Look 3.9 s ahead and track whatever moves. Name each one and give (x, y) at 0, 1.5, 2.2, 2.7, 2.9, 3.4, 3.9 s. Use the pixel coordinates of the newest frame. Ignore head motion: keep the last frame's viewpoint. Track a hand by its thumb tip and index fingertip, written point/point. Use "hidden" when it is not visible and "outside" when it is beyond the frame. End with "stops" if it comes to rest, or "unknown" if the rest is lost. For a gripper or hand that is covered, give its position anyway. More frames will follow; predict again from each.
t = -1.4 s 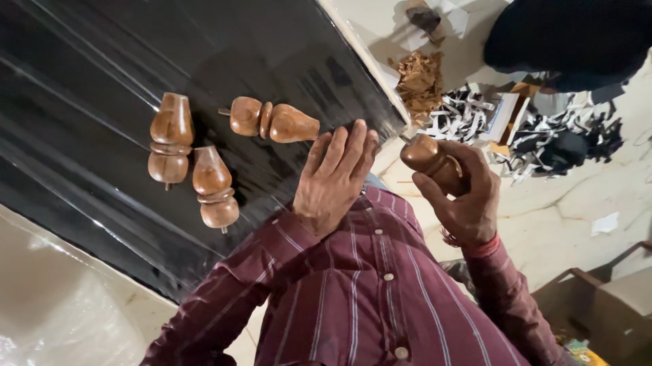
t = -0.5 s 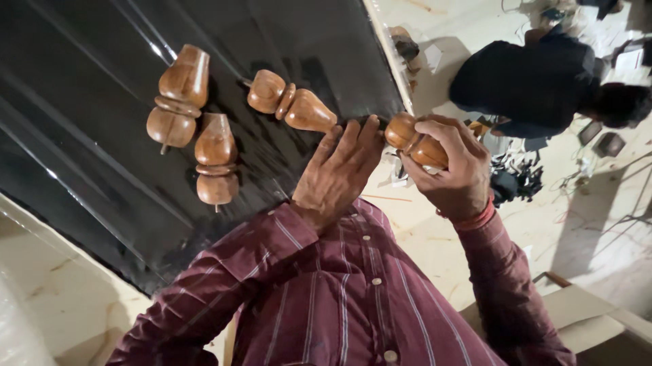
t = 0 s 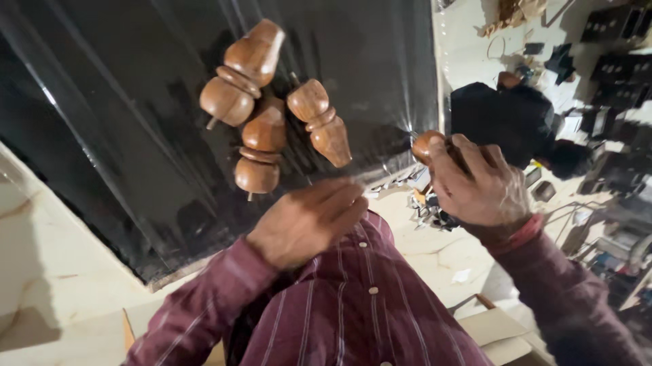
turned wooden furniture leg: (438, 151) (459, 149) (447, 142) (448, 147) (449, 158) (467, 159) (422, 133)
left hand: (341, 215)/(361, 195) (154, 177)/(26, 180) (141, 184)/(14, 185) (145, 186)/(24, 191) (147, 180)/(19, 184) (437, 239)/(429, 158) (462, 0)/outside
right hand: (437, 174)/(434, 140) (451, 130)/(453, 129) (451, 156)/(451, 131) (440, 160)/(483, 135) (440, 170)/(467, 150) (592, 112)/(498, 44) (440, 129)/(408, 115)

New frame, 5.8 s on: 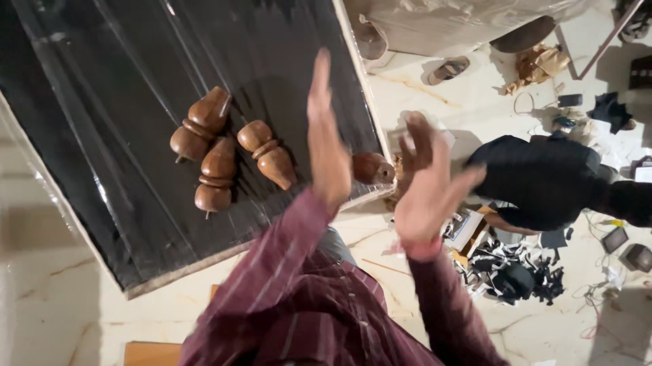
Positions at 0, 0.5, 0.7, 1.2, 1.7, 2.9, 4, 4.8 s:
left hand: (324, 112)/(325, 65) (354, 60)/(345, 19) (346, 164)/(334, 116) (402, 41)/outside (399, 116)/(391, 59) (377, 193)/(351, 142) (398, 55)/(401, 11) (368, 108)/(389, 63)
right hand: (473, 178)/(420, 126) (449, 223)/(413, 164) (479, 124)/(410, 71) (398, 234)/(411, 187) (426, 179)/(398, 138) (461, 99)/(395, 56) (449, 223)/(405, 171) (391, 192)/(422, 159)

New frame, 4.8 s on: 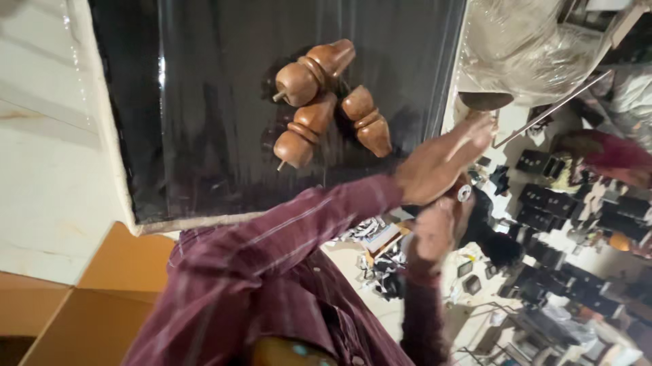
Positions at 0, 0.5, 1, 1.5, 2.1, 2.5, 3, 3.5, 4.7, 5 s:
turned wooden furniture leg: (456, 190) (418, 170) (442, 178) (437, 176) (431, 167) (434, 170) (434, 170) (437, 169) (425, 165) (425, 165)
turned wooden furniture leg: (305, 131) (305, 131) (305, 131) (305, 131) (305, 131) (305, 131) (305, 131) (305, 131) (297, 120) (301, 129)
left hand: (495, 140)/(497, 103) (222, 125)/(142, 69) (219, 133)/(132, 71) (205, 126)/(138, 70) (192, 110)/(134, 58) (184, 111)/(107, 48) (164, 102)/(100, 78) (183, 105)/(120, 74) (167, 129)/(140, 41) (153, 126)/(152, 60)
right hand: (436, 203)/(467, 185) (439, 175)/(439, 173) (452, 212)/(458, 198) (459, 189)/(460, 176) (435, 190)/(439, 172) (441, 213)/(435, 204) (526, 161)/(508, 144) (447, 170)/(414, 143) (283, 108)/(307, 115) (301, 126)/(310, 111)

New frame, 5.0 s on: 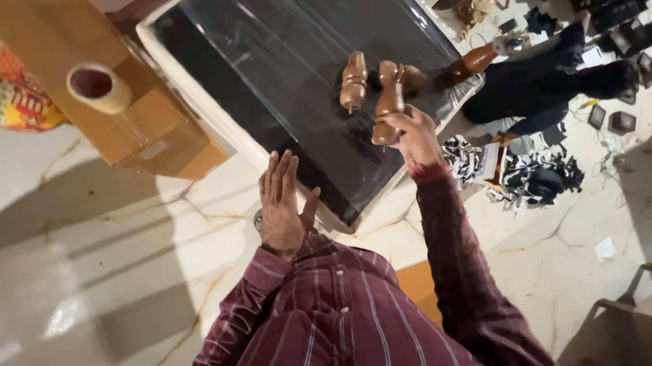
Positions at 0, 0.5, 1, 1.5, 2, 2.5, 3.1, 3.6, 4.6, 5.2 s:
turned wooden furniture leg: (388, 114) (405, 190) (398, 240) (373, 230) (384, 228) (387, 236) (370, 240) (377, 228) (363, 216) (360, 198)
left hand: (316, 189)/(293, 157) (358, 236)/(361, 205) (353, 248)/(354, 192) (346, 241)/(347, 178) (342, 239)/(362, 205) (338, 228)/(366, 204) (336, 239)/(352, 202) (334, 237)/(352, 206) (353, 237)/(366, 177) (351, 233)/(368, 160)
right hand: (386, 112)/(381, 104) (392, 199)/(404, 172) (393, 232)/(391, 196) (366, 244)/(362, 197) (366, 239)/(381, 200) (369, 245)/(383, 223) (355, 251)/(362, 202) (362, 235)/(372, 213) (359, 229)/(366, 201) (353, 211)/(361, 202)

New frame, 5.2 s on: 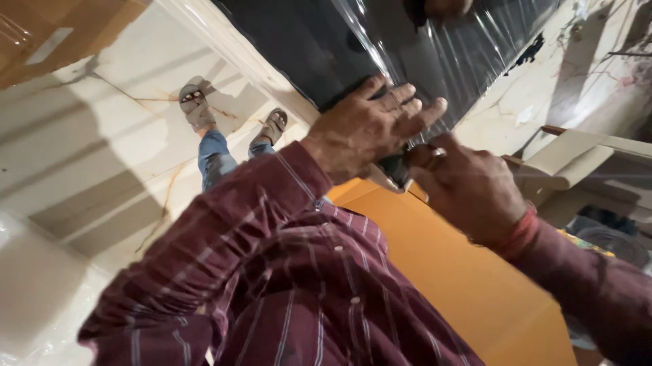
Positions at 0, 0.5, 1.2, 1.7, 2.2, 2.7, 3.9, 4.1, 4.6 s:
turned wooden furniture leg: (428, 161) (443, 170) (442, 167) (434, 165) (423, 160) (424, 164) (403, 152) stops
left hand: (400, 192)/(439, 100) (422, 140)/(457, 100) (415, 147)/(447, 93) (363, 166)/(428, 92) (352, 177)/(413, 92) (390, 112)/(402, 108) (413, 102)/(420, 101) (439, 120)/(456, 75) (494, 97)/(499, 36)
right hand: (416, 176)/(421, 159) (433, 178)/(437, 173) (435, 148)/(432, 159) (426, 179)/(441, 167) (405, 176)/(456, 144) (400, 176)/(453, 147) (470, 99)/(462, 107) (486, 137)/(467, 126) (431, 224)/(428, 153)

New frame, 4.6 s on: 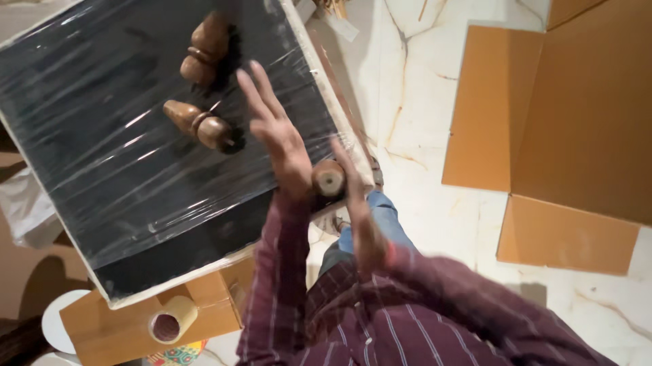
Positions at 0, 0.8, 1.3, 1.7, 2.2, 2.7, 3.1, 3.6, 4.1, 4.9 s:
turned wooden furniture leg: (328, 179) (327, 176) (327, 171) (332, 165) (328, 167) (329, 166) (327, 168) (327, 167) (328, 169) (331, 172)
left hand: (261, 132)/(244, 81) (261, 209)/(245, 147) (253, 191)/(226, 133) (262, 134)/(244, 88) (285, 159)/(271, 105) (308, 182)/(283, 134) (280, 175)/(266, 144) (246, 142)/(233, 101) (241, 107)/(228, 58) (278, 167)/(279, 112)
right hand: (372, 213)/(339, 153) (395, 125)/(335, 84) (403, 169)/(354, 111) (385, 185)/(344, 135) (351, 145)/(297, 109) (337, 108)/(283, 82) (357, 82)/(318, 35) (378, 156)/(331, 107) (384, 169)/(333, 122) (378, 144)/(351, 95)

